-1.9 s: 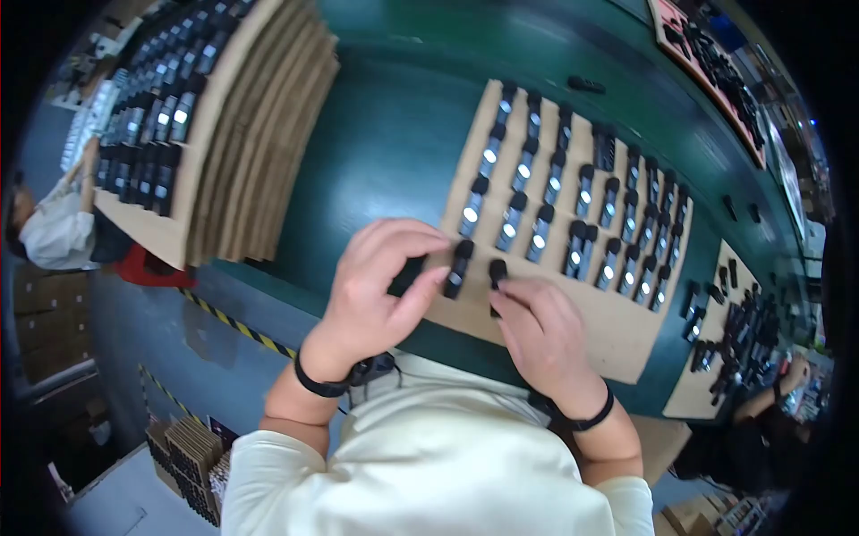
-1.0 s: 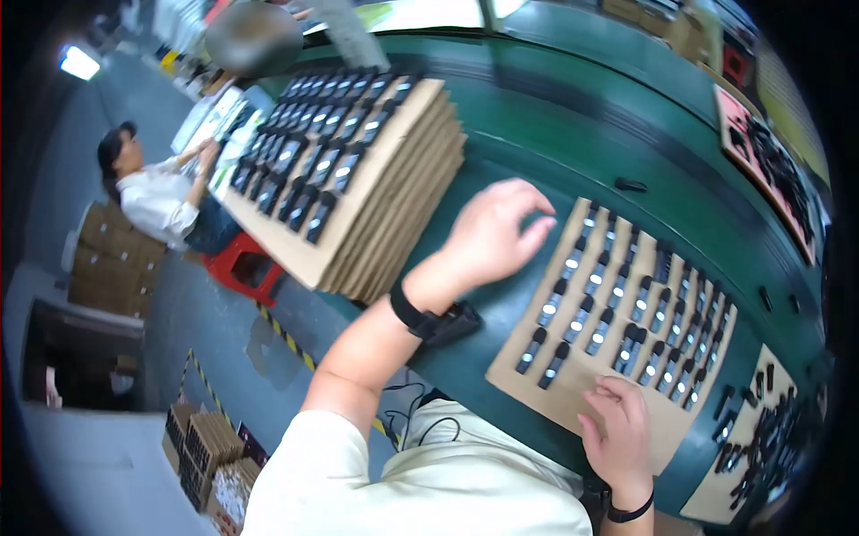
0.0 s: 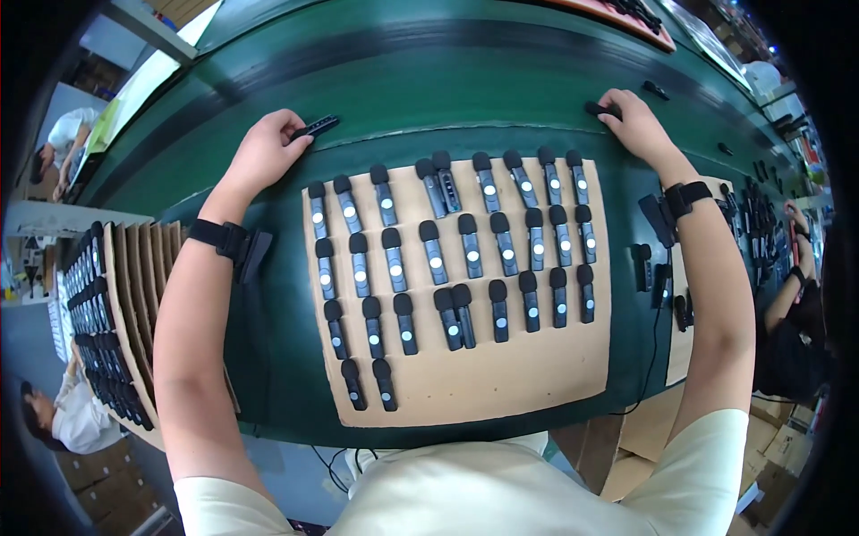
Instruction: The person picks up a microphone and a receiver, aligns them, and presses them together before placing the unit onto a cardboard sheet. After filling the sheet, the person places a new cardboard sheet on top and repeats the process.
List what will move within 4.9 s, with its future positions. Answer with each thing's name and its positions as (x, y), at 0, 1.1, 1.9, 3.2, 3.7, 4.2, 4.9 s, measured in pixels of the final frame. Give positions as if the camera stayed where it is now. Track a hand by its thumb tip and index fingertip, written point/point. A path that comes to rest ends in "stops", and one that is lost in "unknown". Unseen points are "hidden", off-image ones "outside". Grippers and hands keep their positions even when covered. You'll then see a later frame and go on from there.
black clip-on microphone: (314, 129) (389, 443) (392, 450) (433, 435) (420, 389) (420, 372) (416, 383)
black clip-on microphone: (604, 110) (473, 455) (472, 459) (456, 451) (459, 401) (455, 379) (454, 377)
left hand: (306, 142)/(296, 134) (397, 440)/(384, 424) (401, 450)/(387, 434) (430, 435)/(431, 425) (429, 422)/(435, 414) (422, 417)/(432, 407) (328, 370)/(330, 360)
right hand: (608, 115)/(609, 102) (479, 427)/(480, 411) (474, 436)/(476, 421) (468, 425)/(458, 422) (481, 402)/(474, 398) (472, 405)/(461, 397) (605, 342)/(611, 317)

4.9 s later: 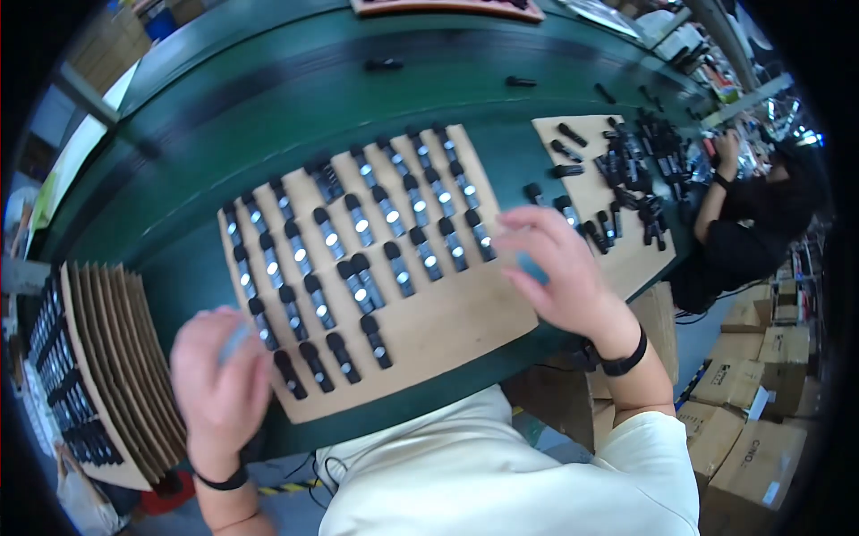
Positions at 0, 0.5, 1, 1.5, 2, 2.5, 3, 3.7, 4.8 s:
black clip-on microphone: (384, 64) (384, 64) (384, 64) (338, 61) (310, 29) (314, 385) (335, 407) (343, 402) (360, 384)
black clip-on microphone: (521, 82) (521, 82) (499, 78) (482, 79) (536, 109) (447, 353) (408, 389) (406, 383) (405, 374)
left hand: (258, 356)/(252, 338) (211, 155)/(225, 129) (304, 84)/(319, 61) (308, 86)/(311, 72) (269, 60)/(269, 47) (318, 399)/(295, 368) (347, 414)/(328, 390) (354, 411)/(337, 388) (368, 397)/(354, 361)
right hand: (513, 271)/(503, 240) (530, 119)/(528, 99) (506, 92)/(496, 77) (484, 93)/(480, 83) (541, 134)/(531, 119) (459, 366)/(449, 330) (426, 381)/(426, 355) (420, 385)/(416, 360) (423, 379)/(406, 333)

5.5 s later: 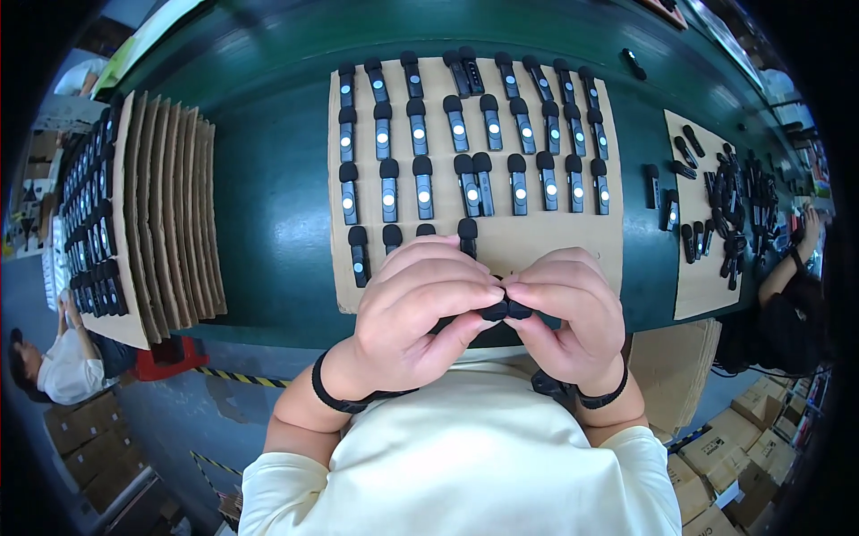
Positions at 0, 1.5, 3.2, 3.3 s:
black clip-on microphone: (489, 308) (492, 238) stops
black clip-on microphone: (519, 306) (531, 234) stops
black clip-on microphone: (634, 63) (634, 63) (518, 273) (518, 274)
left hand: (480, 314)/(498, 293) (493, 307)/(503, 298) (505, 289)/(505, 261) (506, 289)/(506, 262)
right hand: (506, 312)/(513, 288) (625, 214)/(628, 184) (546, 283)/(547, 244) (546, 279)/(547, 239)

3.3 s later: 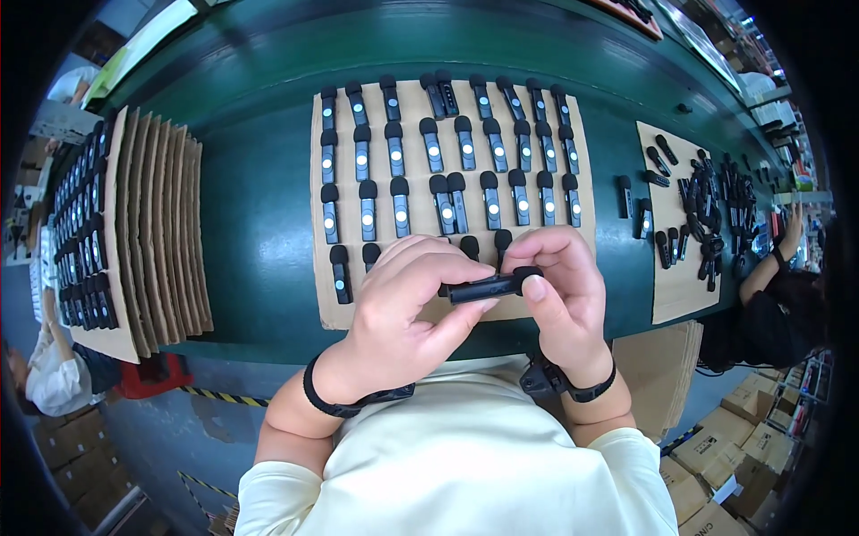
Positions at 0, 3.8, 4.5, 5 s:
black clip-on microphone: (493, 285) (533, 245) stops
black clip-on microphone: hidden (624, 64) (474, 301) (462, 307)
right hand: (518, 288)/(518, 252) (629, 78)/(632, 69) (491, 322)/(498, 280) (474, 318)/(481, 284)

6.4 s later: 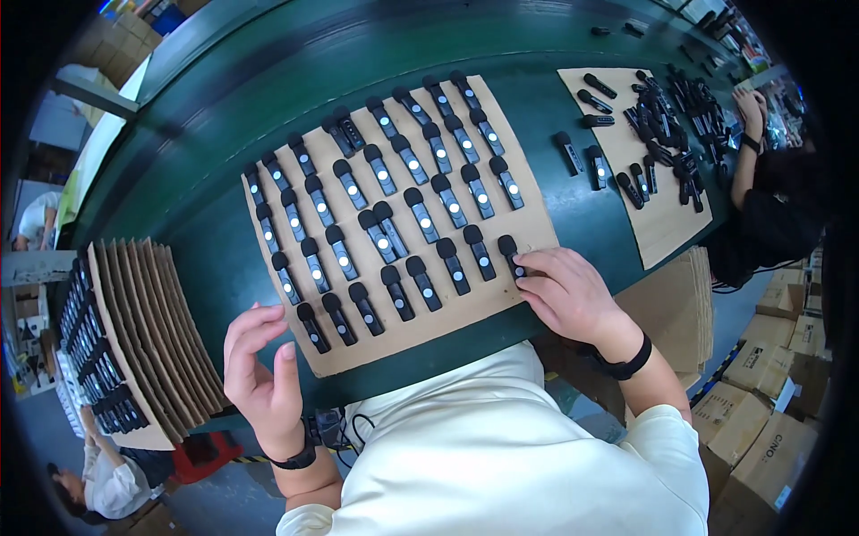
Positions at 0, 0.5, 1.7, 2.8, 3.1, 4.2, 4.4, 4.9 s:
black clip-on microphone: (513, 259) (503, 243) stops
black clip-on microphone: (568, 153) (568, 153) (432, 320) (536, 248) (534, 234) stops
left hand: (295, 342)/(283, 327) (297, 338)/(287, 323) (426, 341)/(407, 310) (279, 341)/(264, 326) (258, 367)/(247, 352) (290, 386)/(270, 356) stops
right hand: (529, 291)/(527, 281) (532, 266)/(531, 249) (456, 333)/(448, 298) (552, 277)/(550, 264) (551, 271)/(544, 260) (602, 275)/(599, 253) (609, 264)/(606, 245) (546, 69)/(542, 60)

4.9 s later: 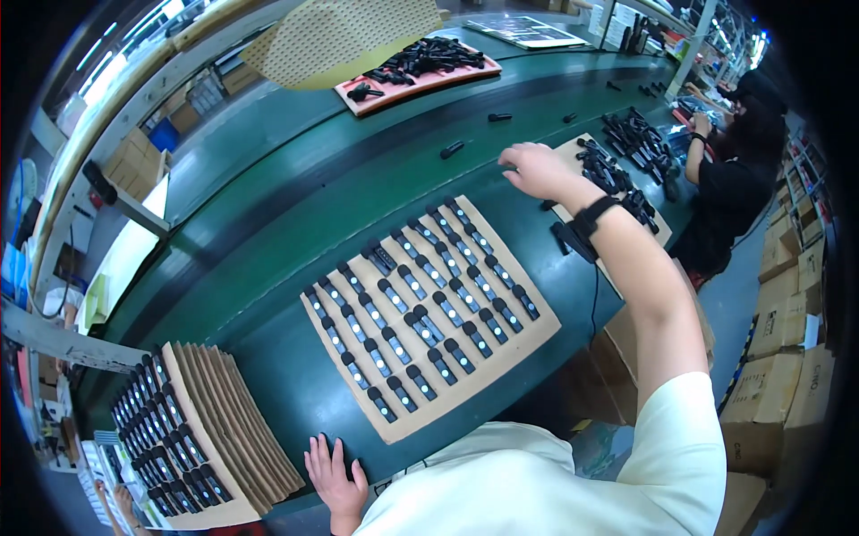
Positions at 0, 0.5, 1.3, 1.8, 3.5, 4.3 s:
black clip-on microphone: (451, 149) (444, 152) (479, 142) (517, 207) stops
black clip-on microphone: (499, 117) (499, 117) (497, 114) (521, 196) stops
left hand: (353, 465)/(337, 444) (346, 474)/(333, 452) (343, 475)/(329, 452) (341, 468)/(330, 444) (432, 483)/(422, 466) (471, 459)/(462, 441)
right hand: (509, 173)/(505, 166) (452, 158)/(446, 153) (488, 154)/(487, 147) (527, 212)/(521, 200) (674, 339)/(685, 323) unknown

